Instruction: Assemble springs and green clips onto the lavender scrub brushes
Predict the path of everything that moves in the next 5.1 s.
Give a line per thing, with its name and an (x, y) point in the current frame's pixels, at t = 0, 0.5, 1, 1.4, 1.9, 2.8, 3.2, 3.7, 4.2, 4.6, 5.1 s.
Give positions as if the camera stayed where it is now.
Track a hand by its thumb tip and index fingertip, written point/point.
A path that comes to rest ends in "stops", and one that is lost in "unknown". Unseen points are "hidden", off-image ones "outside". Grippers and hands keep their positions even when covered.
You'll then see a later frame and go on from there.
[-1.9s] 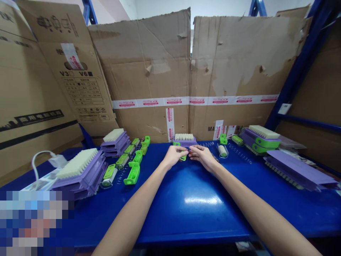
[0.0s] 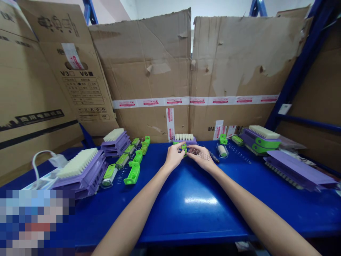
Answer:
small green clip: (184, 149) (185, 150) (185, 152) (185, 157) (184, 157) (183, 158) (183, 154) (190, 154) (187, 154) stops
metal coil spring: (195, 151) (194, 151) (197, 152) (197, 153) (194, 160) (185, 153) (185, 139) (203, 136) (205, 143) (204, 145) (203, 145)
left hand: (184, 152)/(186, 142) (184, 154)/(188, 143) (185, 154)/(188, 145) (189, 159)/(191, 150) (188, 160)/(191, 151) (187, 156)/(187, 148) (185, 152)/(185, 149) (193, 149)/(192, 150) (193, 148)/(190, 149) (193, 151)/(191, 150) (190, 150)/(188, 148)
right hand: (187, 153)/(186, 148) (187, 154)/(186, 148) (186, 154)/(186, 149) (185, 156)/(186, 152) (184, 157)/(185, 154) (185, 159)/(182, 156) (189, 148)/(190, 148) stops

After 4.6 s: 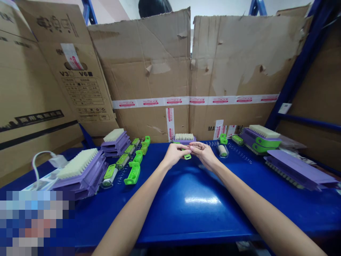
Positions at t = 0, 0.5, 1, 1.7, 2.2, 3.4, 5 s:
small green clip: (187, 156) (186, 153) (184, 147) (185, 150) (186, 153) (186, 155) (186, 152)
metal coil spring: (205, 145) (203, 145) (198, 149) (198, 148) (198, 154) (198, 159) (198, 149)
left hand: (194, 151)/(191, 150) (190, 150)/(188, 147) (185, 152)/(186, 142) (185, 151)/(187, 145) (185, 152)/(188, 146) (185, 159)/(192, 149) (186, 157)/(188, 146)
right hand: (190, 148)/(191, 144) (189, 148)/(191, 145) (187, 150)/(187, 147) (186, 152)/(187, 148) (188, 154)/(188, 149) (187, 156)/(189, 154) (188, 150)/(190, 152)

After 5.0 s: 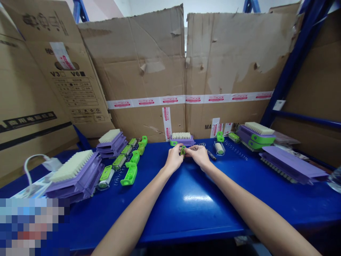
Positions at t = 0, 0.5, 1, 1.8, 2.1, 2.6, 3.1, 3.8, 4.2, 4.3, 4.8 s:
small green clip: (182, 151) (183, 158) (180, 157) (189, 149) (191, 150) (194, 148) (191, 149) (191, 155) (198, 148) (202, 145) (203, 140)
metal coil spring: (194, 147) (192, 148) (187, 151) (179, 144) (180, 145) (191, 139) (181, 148) (190, 136) (190, 137) (193, 134) (191, 146)
lavender scrub brush with green end: (182, 138) (182, 138) (182, 138) (182, 138) (182, 138) (181, 139) (180, 140) (175, 151) (175, 152) (174, 147) (171, 145)
left hand: (183, 156)/(185, 145) (184, 156)/(184, 154) (188, 163)/(184, 158) (184, 146)/(182, 146) (186, 149)/(184, 144) (179, 150)/(178, 144) (178, 152)/(176, 145) (183, 154)/(173, 140) (181, 159)/(172, 146) (178, 154)/(170, 140) (173, 151)/(169, 135)
right hand: (184, 149)/(186, 151) (183, 154)/(183, 149) (186, 147)/(187, 143) (182, 153)/(183, 149) (184, 154)/(185, 147) (189, 148)/(191, 146) (185, 153)/(184, 150) (188, 152)/(188, 149) (193, 142)/(194, 141) (197, 139)/(198, 138) (197, 143)/(196, 138)

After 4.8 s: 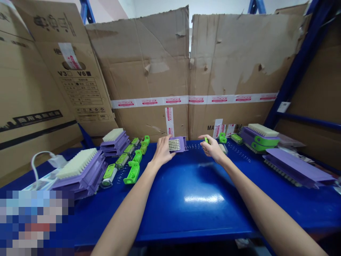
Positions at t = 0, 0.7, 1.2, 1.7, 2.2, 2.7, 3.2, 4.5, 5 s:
small green clip: (206, 141) (194, 143) (194, 147) hidden hidden hidden hidden hidden hidden
green and white brush head insert: (223, 148) (223, 148) (223, 148) (223, 148) (219, 145) (214, 141) hidden (192, 145) (191, 144)
clear plastic cap: (223, 153) (223, 153) (223, 153) (223, 153) (219, 146) (216, 139) (201, 146) hidden hidden
left hand: (176, 151)/(172, 135) (180, 154)/(180, 138) (180, 154)/(181, 138) (180, 153)/(179, 137) stops
right hand: (200, 144)/(199, 138) (193, 146)/(191, 140) (192, 145)/(193, 144) (191, 146)/(190, 147) (212, 144)/(220, 140) (215, 137)/(213, 137) (199, 148)/(204, 142) (189, 147)/(192, 140) (189, 148)/(190, 136)

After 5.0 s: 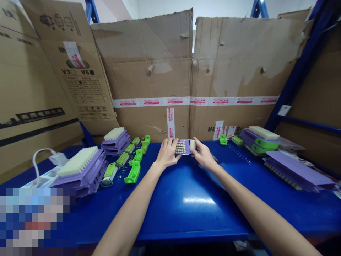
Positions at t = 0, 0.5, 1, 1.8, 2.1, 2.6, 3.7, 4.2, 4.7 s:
lavender scrub brush with green end: (178, 146) (179, 145) (179, 143) (182, 144) (175, 141) (174, 142) (180, 149) (184, 150) (182, 152)
green and white brush head insert: (192, 145) (192, 146) (192, 146) (194, 146) (187, 140) (184, 139) (192, 150) (195, 149) (192, 149)
clear plastic cap: hidden hidden hidden hidden (204, 153) (201, 151) (194, 150) (196, 149) (193, 150)
left hand: (180, 154)/(180, 140) (175, 152)/(178, 140) (173, 149)/(179, 139) (177, 149)/(183, 139) (172, 146)/(174, 135) (173, 149)/(172, 134) (179, 153)/(182, 142) (182, 158)/(185, 143) (185, 154)/(177, 146)
right hand: (190, 149)/(191, 137) (193, 142)/(188, 141) (195, 139)/(187, 146) (195, 138)/(191, 143) (212, 133)/(207, 135) (204, 157)/(202, 146) (193, 150)/(194, 136) (194, 146)/(194, 137) (198, 148)/(195, 141)

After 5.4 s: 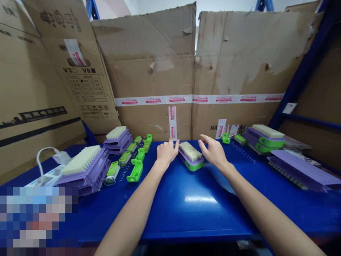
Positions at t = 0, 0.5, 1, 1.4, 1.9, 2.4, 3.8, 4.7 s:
lavender scrub brush with green end: (190, 156) (192, 156) (187, 149) (189, 144) (187, 140) (191, 150) (258, 180) hidden
lavender scrub brush body: (305, 171) (292, 166) (236, 165) (190, 165) (173, 156) (163, 155) (165, 152) (166, 153)
left hand: (178, 141)/(172, 142) (185, 146)/(178, 143) (194, 152)/(182, 142) (180, 135)/(179, 134) (190, 150)/(180, 148) (179, 144)/(173, 146) stops
right hand: (201, 141)/(199, 135) (269, 155)/(279, 150) unknown

